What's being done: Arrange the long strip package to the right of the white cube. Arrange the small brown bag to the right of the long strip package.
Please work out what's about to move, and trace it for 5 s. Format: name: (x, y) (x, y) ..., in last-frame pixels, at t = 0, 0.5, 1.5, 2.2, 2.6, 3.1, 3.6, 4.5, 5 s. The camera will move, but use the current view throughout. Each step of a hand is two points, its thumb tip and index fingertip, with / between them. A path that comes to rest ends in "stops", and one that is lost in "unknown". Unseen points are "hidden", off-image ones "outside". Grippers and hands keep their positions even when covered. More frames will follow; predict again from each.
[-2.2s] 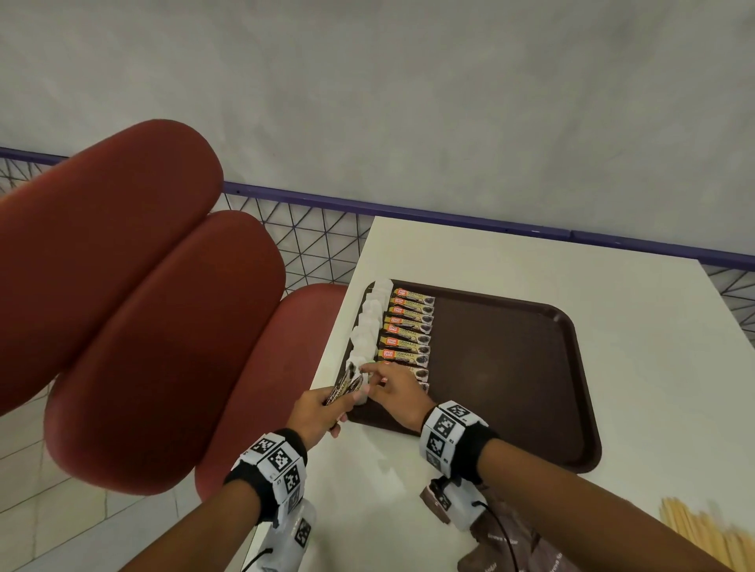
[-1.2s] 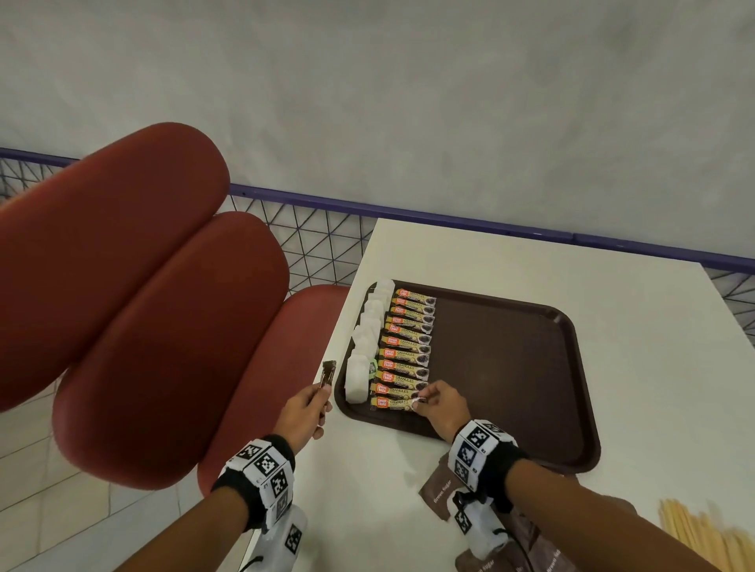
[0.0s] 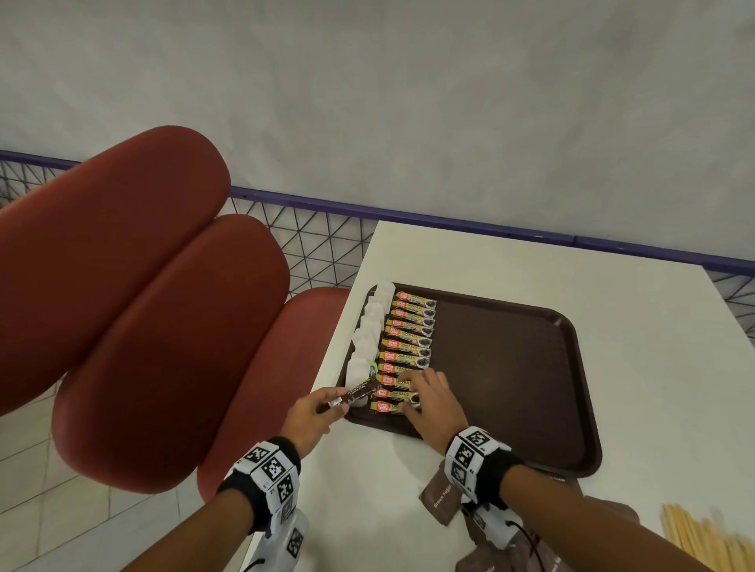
yellow coffee stick sachet: (356, 393) (374, 401) (394, 421) (396, 418) (390, 415) stops
handful of brown sugar packets: hidden hidden hidden hidden (469, 483) (481, 485) (485, 490) (461, 483) (468, 475)
loose heap of brown sugar packets: (519, 545) (519, 545) (519, 545) (519, 545) (519, 545) outside outside outside outside
left hand: (345, 405)/(349, 392) (356, 384)/(369, 404) (376, 413)/(388, 398) (377, 428)/(388, 399) (393, 466)/(411, 459) (457, 496)/(448, 465) (487, 540)/(470, 465) (463, 511)/(460, 477) (457, 470)/(454, 466)
right hand: (401, 397)/(398, 372) (392, 397)/(384, 380) (414, 418)/(415, 412) (429, 416)/(418, 405) (510, 459)/(501, 450) (520, 506)/(540, 477) (500, 488)/(519, 468) (473, 537)/(463, 465) (475, 496)/(465, 466)

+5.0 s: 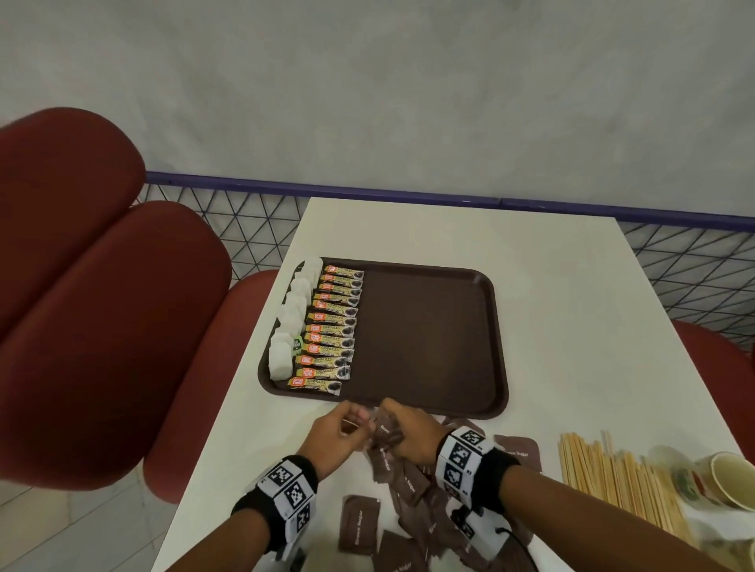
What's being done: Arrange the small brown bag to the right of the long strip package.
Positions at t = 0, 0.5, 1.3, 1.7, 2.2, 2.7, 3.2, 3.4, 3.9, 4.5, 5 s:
handful of brown sugar packets: (383, 429) (388, 402) (370, 393) (366, 382) (343, 374) (304, 360) (290, 332) (288, 324) (285, 319) (298, 316) (301, 315)
brown sugar packet: hidden hidden hidden hidden (387, 343) (395, 282) (385, 264) (379, 264) (376, 266) (372, 258) (372, 258)
brown sugar packet: hidden hidden hidden hidden hidden hidden hidden hidden hidden (319, 318) (340, 309)
left hand: (371, 426)/(367, 422) (359, 362)/(381, 378) (377, 372)/(389, 370) (372, 374)/(375, 356) (351, 361)/(348, 346) (307, 358)/(315, 334) (294, 321)/(299, 310) (292, 312)/(297, 303) (290, 318)/(294, 302) (304, 316)/(304, 299) (315, 312)/(315, 298)
right hand: (389, 448)/(380, 421) (391, 401)/(396, 381) (381, 378)/(374, 362) (379, 381)/(392, 372) (394, 344)/(390, 340) (405, 288)/(405, 280) (395, 269)/(396, 262) (391, 270)/(391, 264) (387, 270)/(393, 264) (349, 295)/(354, 295) (344, 315)/(344, 308)

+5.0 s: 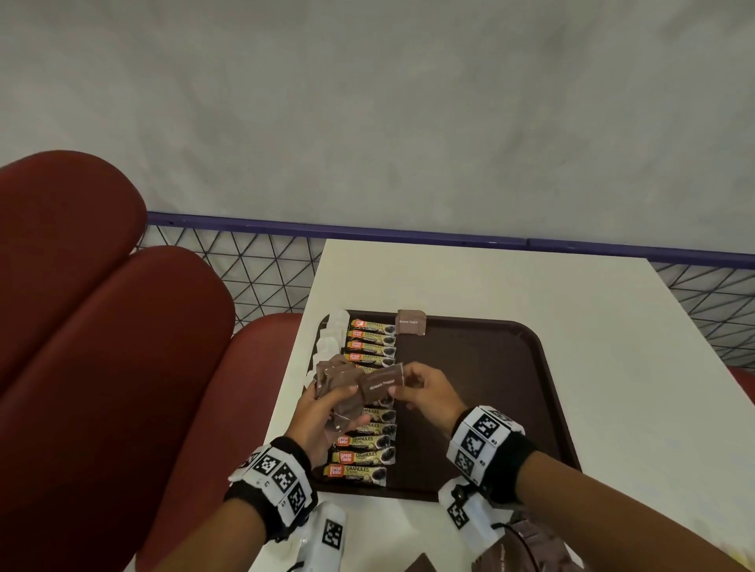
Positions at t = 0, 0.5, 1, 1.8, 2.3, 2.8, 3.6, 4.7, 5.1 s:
handful of brown sugar packets: (340, 390) (325, 384) (315, 384) (340, 390) (338, 387) (334, 379) (328, 379) (345, 383) (331, 383)
brown sugar packet: (383, 381) (421, 326) (411, 327) (412, 320) stops
brown sugar packet: hidden hidden hidden (363, 391) (369, 387) (411, 343) (410, 332) (410, 325) (410, 325)
brown sugar packet: hidden hidden hidden hidden hidden hidden hidden (377, 366) (426, 346)
left hand: (358, 389)/(355, 369) (338, 383)/(334, 361) (326, 390)/(326, 366) (353, 389)/(348, 370) (359, 387)/(354, 368) (344, 375)/(349, 363) (338, 374)/(341, 360) (357, 376)/(361, 365) (342, 376)/(347, 364)
right hand: (391, 390)/(390, 381) (425, 337)/(431, 333) (420, 331)/(427, 329) (393, 357)/(396, 359) (374, 392)/(379, 385) (416, 346)/(418, 343) (418, 339)/(426, 339) (382, 377)/(392, 373) (433, 348)/(434, 342)

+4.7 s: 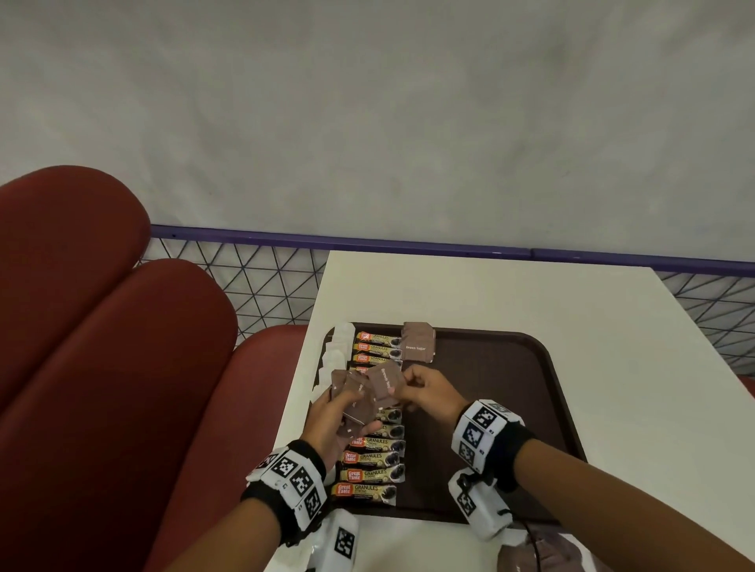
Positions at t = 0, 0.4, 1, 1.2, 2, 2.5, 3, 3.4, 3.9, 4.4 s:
handful of brown sugar packets: (353, 399) (339, 399) (333, 394) (336, 393) (344, 398) (349, 402) (338, 401) (337, 398) (342, 398) (353, 391)
brown sugar packet: (386, 381) (434, 359) (417, 354) (416, 354) (417, 346) stops
brown sugar packet: hidden hidden hidden hidden (367, 395) (420, 365) (424, 361) (419, 360) (418, 361) (417, 354)
brown sugar packet: hidden hidden hidden hidden hidden hidden hidden hidden (352, 397) (372, 397)
left hand: (366, 392)/(369, 380) (350, 392)/(355, 379) (339, 389)/(347, 378) (342, 387)/(345, 375) (359, 388)/(357, 377) (354, 392)/(358, 382) (341, 390)/(347, 381) (340, 392)/(346, 381) (349, 389)/(350, 381) (365, 387)/(366, 376)
right hand: (390, 392)/(401, 388) (440, 361)/(442, 356) (429, 359)/(431, 352) (430, 356)/(434, 349) (373, 392)/(383, 394) (424, 369)/(437, 363) (430, 364)/(429, 353) (428, 360)/(428, 349) (421, 357)/(435, 338) (372, 397)/(383, 399)

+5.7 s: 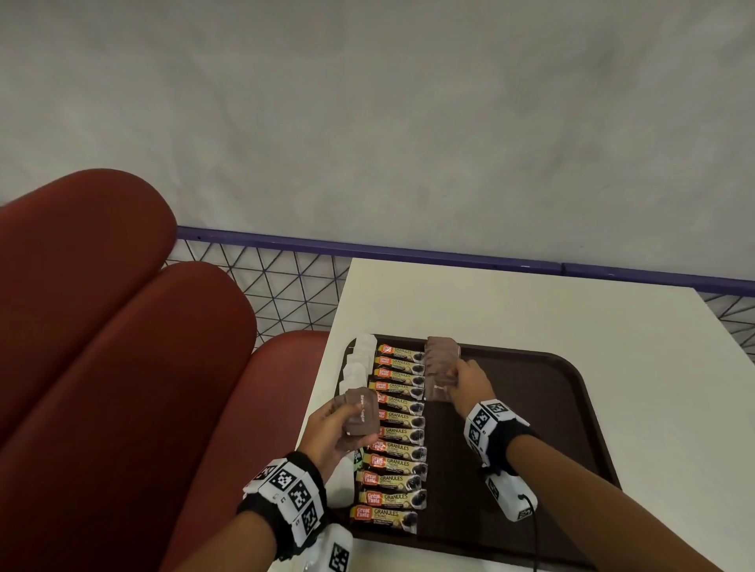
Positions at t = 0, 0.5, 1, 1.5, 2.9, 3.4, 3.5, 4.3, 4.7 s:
handful of brown sugar packets: (359, 415) (365, 415) (377, 414) (359, 415) (370, 416) (374, 424) (371, 426) hidden hidden
brown sugar packet: hidden (375, 414) (396, 415) (448, 393) (450, 398) (450, 398) (450, 398) (450, 398) hidden
brown sugar packet: hidden hidden hidden hidden (385, 412) (394, 417) (396, 415) (445, 405) (441, 405)
left hand: (364, 408)/(367, 401) (373, 407)/(371, 393) (388, 407)/(392, 398) (366, 413)/(360, 402) (380, 410)/(374, 400) (390, 420)/(384, 407) (384, 421)/(381, 401) (362, 415)/(368, 399) (361, 415)/(362, 402)
right hand: (452, 383)/(451, 373) (433, 381)/(443, 374) (396, 414)/(407, 411) (462, 392)/(459, 385) (393, 407)/(402, 376) (395, 421)/(397, 403) (398, 418)/(399, 409) (446, 407)/(450, 402) (445, 400)/(455, 384)

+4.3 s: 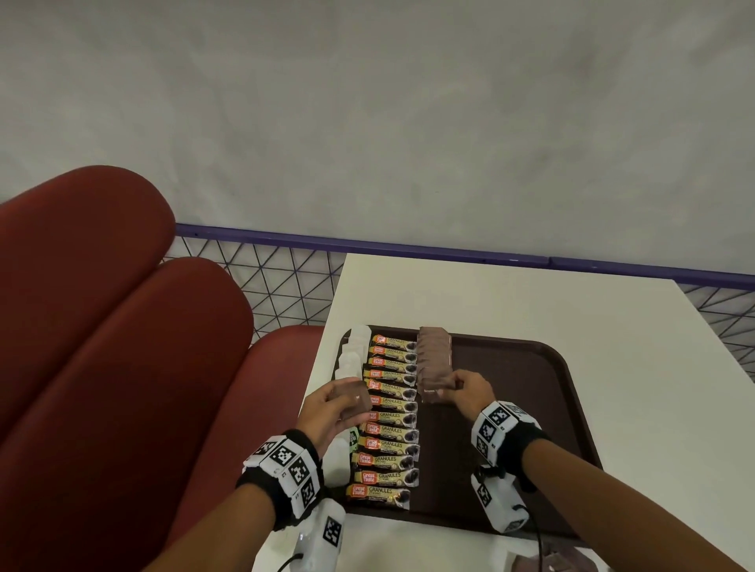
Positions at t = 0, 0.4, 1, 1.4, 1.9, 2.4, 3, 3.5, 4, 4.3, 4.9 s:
brown sugar packet: (353, 399) (357, 401) (373, 402) (389, 417) (438, 395) stops
loose heap of brown sugar packets: (552, 560) (552, 560) (552, 560) (552, 560) (552, 560) (552, 560) (552, 560) outside outside outside outside
left hand: (358, 398)/(363, 384) (357, 399)/(358, 387) (368, 397)/(364, 392) (381, 404)/(385, 403) (356, 403)/(362, 398) (358, 410)/(362, 401) (411, 546)/(426, 534) outside outside outside/(453, 565) outside/(438, 570)
right hand: (438, 392)/(442, 388) (437, 386)/(446, 371) (408, 392)/(407, 379) (399, 418)/(402, 410) (447, 393)/(452, 388) (445, 389)/(451, 383) (489, 467)/(490, 456) outside/(578, 560) outside/(531, 549) outside/(534, 546) outside/(510, 537)

